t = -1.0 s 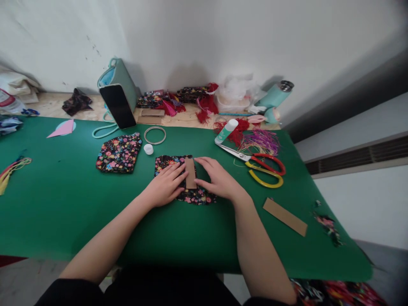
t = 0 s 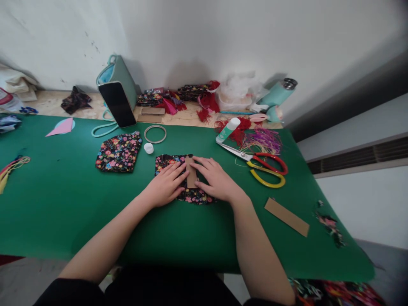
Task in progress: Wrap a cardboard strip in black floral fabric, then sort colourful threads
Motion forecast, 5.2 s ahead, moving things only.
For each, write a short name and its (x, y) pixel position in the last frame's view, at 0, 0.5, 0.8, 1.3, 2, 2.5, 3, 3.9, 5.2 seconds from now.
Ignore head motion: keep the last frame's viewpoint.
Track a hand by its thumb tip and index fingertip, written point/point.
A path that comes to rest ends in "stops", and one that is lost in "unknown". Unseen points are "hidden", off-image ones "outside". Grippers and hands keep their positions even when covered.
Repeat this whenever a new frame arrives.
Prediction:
left hand: (183, 188)/(189, 172) (183, 188)/(190, 172) (184, 191)/(188, 170) (185, 195)/(187, 169) (186, 194)/(188, 167) (186, 195)/(183, 163) (186, 195)/(184, 162) unknown
right hand: (196, 182)/(188, 165) (192, 191)/(190, 158) (192, 189)/(191, 155) (193, 188)/(192, 152) (196, 183)/(198, 146) (192, 187)/(193, 146) stops

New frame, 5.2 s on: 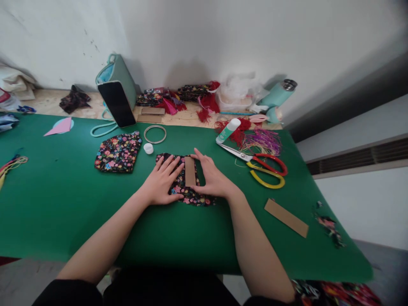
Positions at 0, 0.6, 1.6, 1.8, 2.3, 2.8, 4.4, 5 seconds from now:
scissors with red and yellow handles: (253, 162) (253, 162) (253, 162) (253, 162) (253, 162) (253, 161) hidden (250, 195)
left hand: (186, 197)/(185, 165) (186, 196)/(184, 161) (183, 200)/(195, 175) (185, 200)/(194, 175) (188, 192)/(193, 176) (187, 192)/(193, 175) (194, 202)/(194, 175) (194, 202)/(194, 175)
right hand: (192, 186)/(193, 148) (191, 187)/(193, 148) (190, 186)/(192, 149) (189, 184)/(190, 150) (246, 162)/(241, 151) (264, 170)/(258, 160) unknown

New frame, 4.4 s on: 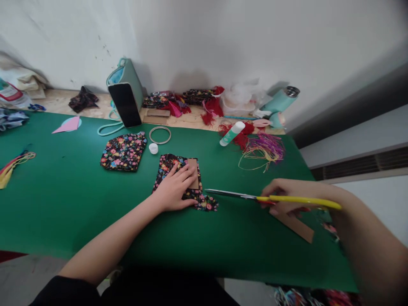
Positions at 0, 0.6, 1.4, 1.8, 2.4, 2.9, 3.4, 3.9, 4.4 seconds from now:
scissors with red and yellow handles: hidden (255, 196) (252, 193) (251, 193) (250, 193) (248, 191) (248, 191) stops

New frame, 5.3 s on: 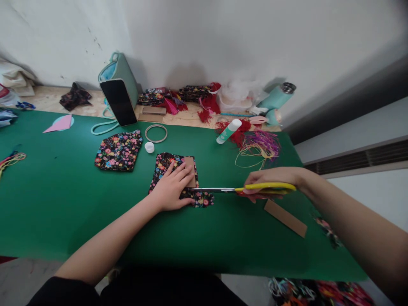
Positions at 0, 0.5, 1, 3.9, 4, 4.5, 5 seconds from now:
scissors with red and yellow handles: (241, 190) (239, 188) (237, 188) (277, 181) (276, 181) (268, 182) (242, 176)
right hand: (240, 192)/(257, 203) (241, 195)/(248, 197) (238, 194)/(248, 198) (266, 206)/(270, 218) (263, 201)/(273, 212) (263, 187)/(273, 201) (242, 181)/(255, 191)

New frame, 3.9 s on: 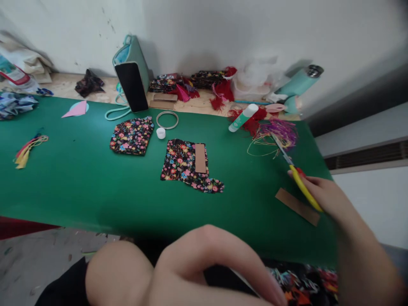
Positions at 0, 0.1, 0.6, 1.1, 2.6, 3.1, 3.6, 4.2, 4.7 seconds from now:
short brown cardboard strip: (200, 158) (200, 158) (200, 158) (200, 158) (200, 158) (200, 159) (200, 160) (204, 164) (195, 149)
black floral fabric piece with a tail: (188, 166) (188, 166) (188, 166) (188, 166) (192, 168) (192, 169) (192, 170) (193, 166) (203, 159)
scissors with red and yellow handles: (293, 168) (292, 169) (284, 170) (256, 163) (255, 160) stops
right hand: (279, 193)/(282, 206) (276, 189)/(285, 201) (277, 175)/(287, 190) (255, 168)/(268, 178) (199, 171)/(199, 147) (199, 170)/(196, 151) (204, 170)/(202, 160) (185, 198)/(185, 179) (205, 184)/(213, 166)

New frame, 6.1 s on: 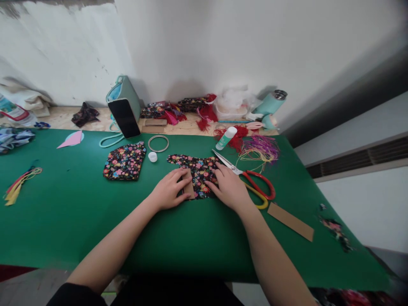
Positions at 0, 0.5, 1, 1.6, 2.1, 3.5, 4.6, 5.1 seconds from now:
left hand: (189, 195)/(193, 179) (189, 196)/(190, 175) (190, 199)/(186, 163) (189, 199)/(184, 161) (189, 198)/(184, 160) (183, 195)/(188, 172) (173, 182)/(184, 173) (183, 193)/(186, 173)
right hand: (206, 180)/(212, 170) (206, 180)/(208, 169) (190, 194)/(188, 168) stops

